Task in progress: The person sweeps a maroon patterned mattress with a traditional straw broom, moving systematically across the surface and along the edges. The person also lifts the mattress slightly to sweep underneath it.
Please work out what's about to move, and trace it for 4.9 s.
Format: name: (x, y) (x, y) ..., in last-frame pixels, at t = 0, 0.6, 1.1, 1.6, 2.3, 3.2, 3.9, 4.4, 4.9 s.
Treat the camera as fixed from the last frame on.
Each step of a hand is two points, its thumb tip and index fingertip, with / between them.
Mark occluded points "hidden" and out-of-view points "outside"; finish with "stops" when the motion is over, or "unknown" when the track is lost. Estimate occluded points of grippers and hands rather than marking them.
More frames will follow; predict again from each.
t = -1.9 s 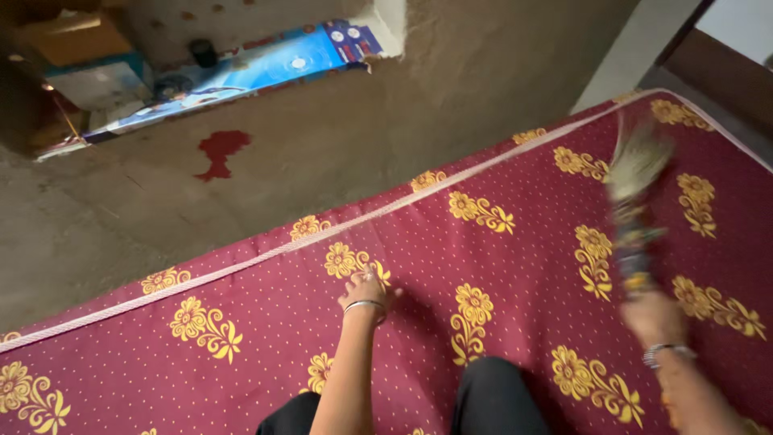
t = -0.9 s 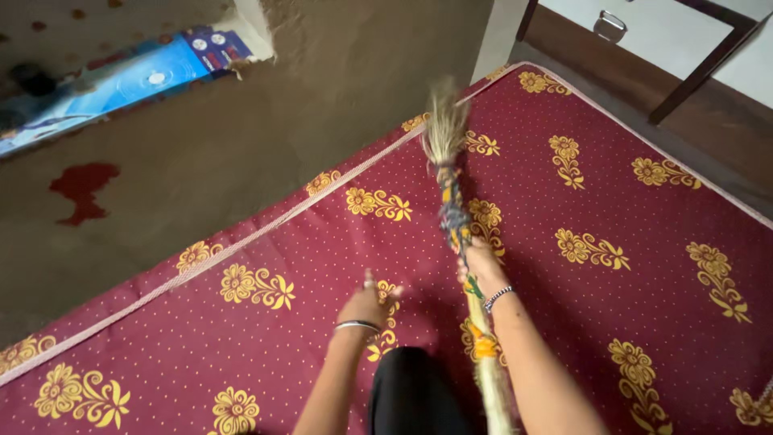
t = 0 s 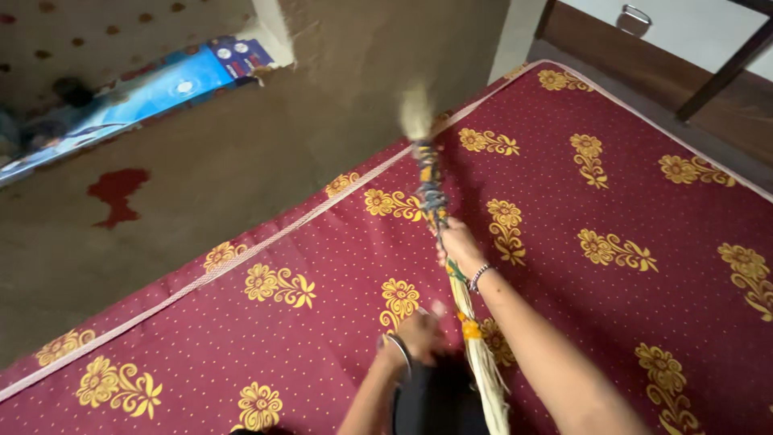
straw broom with cloth-wrapped handle: (432, 199) (346, 294) (313, 292) (261, 340) (186, 391) (88, 416) (9, 415) outside outside
left hand: (439, 314)/(439, 332) (239, 250)/(271, 249) (214, 275)/(245, 265) (156, 370)/(189, 344) outside/(145, 414) outside outside outside outside
right hand: (441, 231)/(433, 233) (391, 312)/(380, 289) (365, 311)/(356, 273) (317, 335)/(326, 316) (188, 415)/(141, 403) outside/(38, 424) outside outside outside

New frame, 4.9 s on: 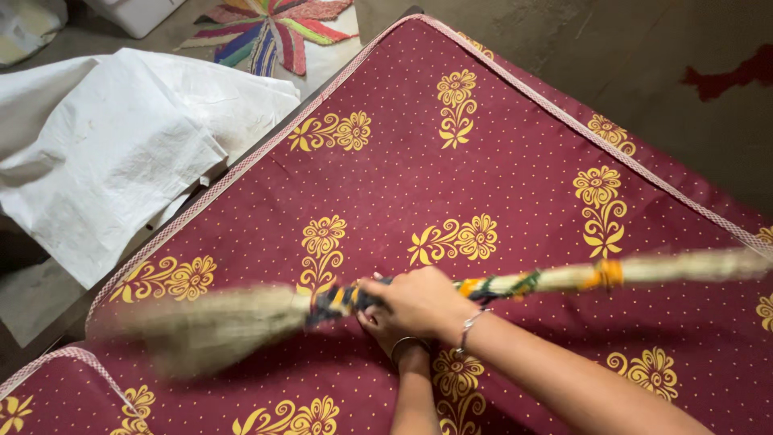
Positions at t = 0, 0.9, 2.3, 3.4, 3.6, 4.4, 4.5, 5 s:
straw broom with cloth-wrapped handle: (417, 296) (230, 135) hidden (273, 242) (226, 208) (169, 226) (146, 273) (121, 342)
left hand: (413, 299)/(383, 283) (248, 259)/(212, 253) (241, 260)/(202, 248) (231, 282)/(192, 276) (206, 346)/(175, 346) (146, 372)/(106, 384) (143, 370)/(100, 382) (110, 422)/(84, 426)
right hand: (380, 311)/(370, 287) (193, 159)/(191, 162) unknown

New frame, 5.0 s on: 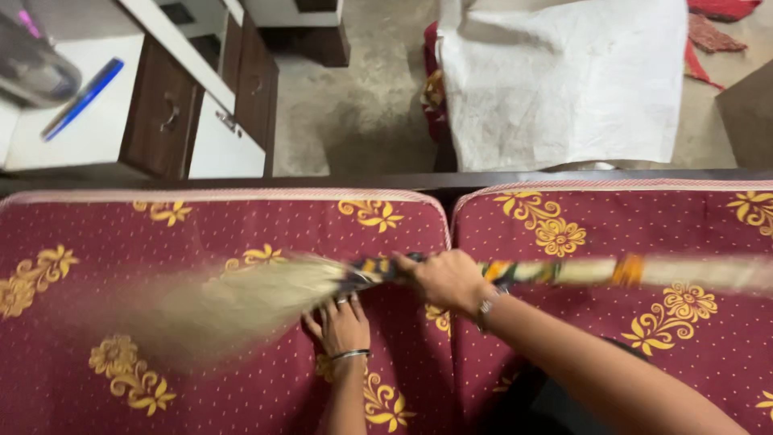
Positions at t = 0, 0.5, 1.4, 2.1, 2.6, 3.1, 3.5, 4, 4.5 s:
straw broom with cloth-wrapped handle: (441, 271) (378, 294) (408, 156) (422, 186) (357, 170) (545, 203) (761, 231) outside outside
left hand: (356, 293)/(336, 276) (361, 307)/(346, 288) (356, 293)/(338, 268) (360, 290)/(341, 263) (364, 291)/(346, 265) (352, 293)/(333, 266) (378, 273)/(355, 249) (599, 294)/(574, 280) (737, 284)/(696, 278)
right hand: (425, 260)/(408, 235) (366, 288)/(340, 269) (373, 158)/(370, 151) (390, 176)/(390, 171) (329, 172)/(332, 171) (502, 210)/(505, 208) (687, 206)/(696, 194) outside outside

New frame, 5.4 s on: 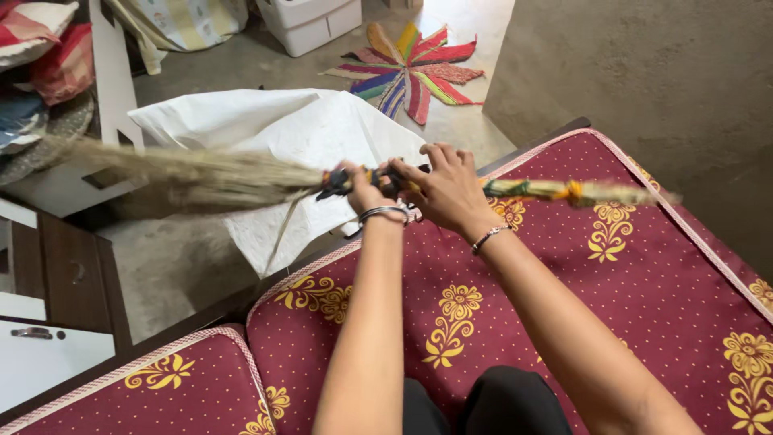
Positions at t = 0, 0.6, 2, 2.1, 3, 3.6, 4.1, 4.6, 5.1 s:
straw broom with cloth-wrapped handle: (405, 182) (243, 143) (264, 190) (268, 192) (312, 209) (383, 195) (428, 184) (426, 204) (381, 256)
left hand: (343, 158)/(364, 163) (169, 79)/(178, 103) (357, 185)/(350, 159) (360, 187)/(351, 163) (392, 195)/(379, 185) (464, 183)/(450, 177) (502, 166)/(491, 165) (499, 178)/(484, 177) (458, 216)/(442, 206)
right hand: (408, 192)/(396, 160) (321, 197)/(320, 165) (519, 199)/(500, 173) (517, 202)/(495, 172) (576, 251)/(571, 242) (572, 247)/(567, 240) (567, 245)/(562, 240) (564, 248)/(560, 242) (556, 293)/(552, 265)

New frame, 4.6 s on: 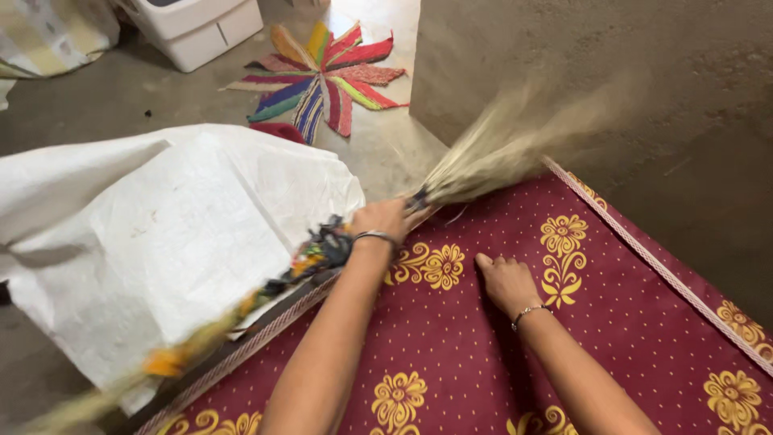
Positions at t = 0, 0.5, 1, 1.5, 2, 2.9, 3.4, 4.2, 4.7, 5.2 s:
straw broom with cloth-wrapped handle: (326, 250) (266, 338) (276, 299) (296, 299) (459, 276) (447, 267) (441, 293) (431, 291) (425, 290) outside
left hand: (407, 207)/(392, 205) (357, 271)/(340, 255) (364, 238)/(345, 236) (408, 272)/(384, 256) (459, 272)/(428, 244) (382, 300)/(381, 285) (377, 325)/(379, 298) (365, 323)/(371, 285) (357, 320)/(362, 287) (311, 424)/(334, 406)
right hand: (494, 271)/(489, 264) (490, 329)/(483, 295) (474, 349)/(477, 324) (423, 322)/(424, 314) (439, 270)/(419, 261) (445, 274)/(457, 288) (440, 301)/(447, 319) (425, 296)/(434, 313) (401, 308)/(435, 305) outside

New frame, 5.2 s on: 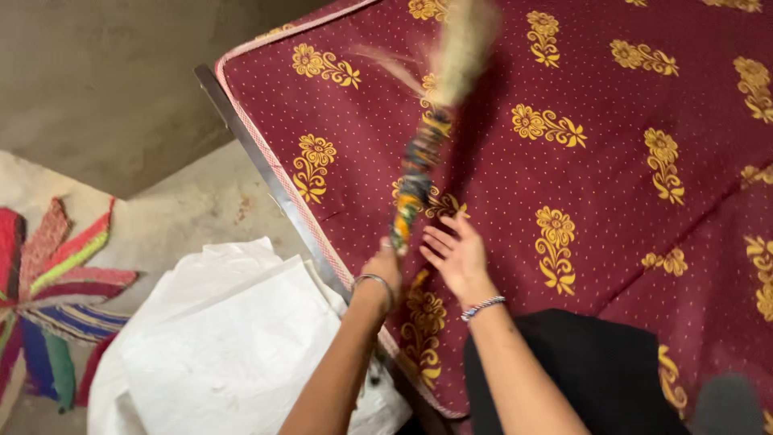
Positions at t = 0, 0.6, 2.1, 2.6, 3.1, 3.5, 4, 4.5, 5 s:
straw broom with cloth-wrapped handle: (415, 184) (385, 134) (334, 227) (385, 223) (222, 231) (227, 261) (224, 265) (232, 272) (272, 275)
maroon mattress with gold flowers: (519, 169) (519, 169) (519, 169) (519, 169) (483, 174) (464, 155) (468, 172) (469, 205) (475, 336)
left hand: (390, 249)/(380, 238) (393, 198)/(389, 202) (349, 275)/(324, 266) (340, 285)/(326, 288) (275, 290)/(277, 292) (280, 310)/(284, 314) (279, 315)/(286, 314) (287, 311)/(291, 321) (328, 314)/(325, 312)
right hand: (457, 211)/(439, 217) (415, 243)/(404, 243) (414, 306)/(418, 302) (416, 292)/(418, 281) (380, 295)/(384, 285) (410, 318)/(410, 305) (414, 331)/(412, 325) (420, 331)/(417, 314) (436, 337)/(430, 330)

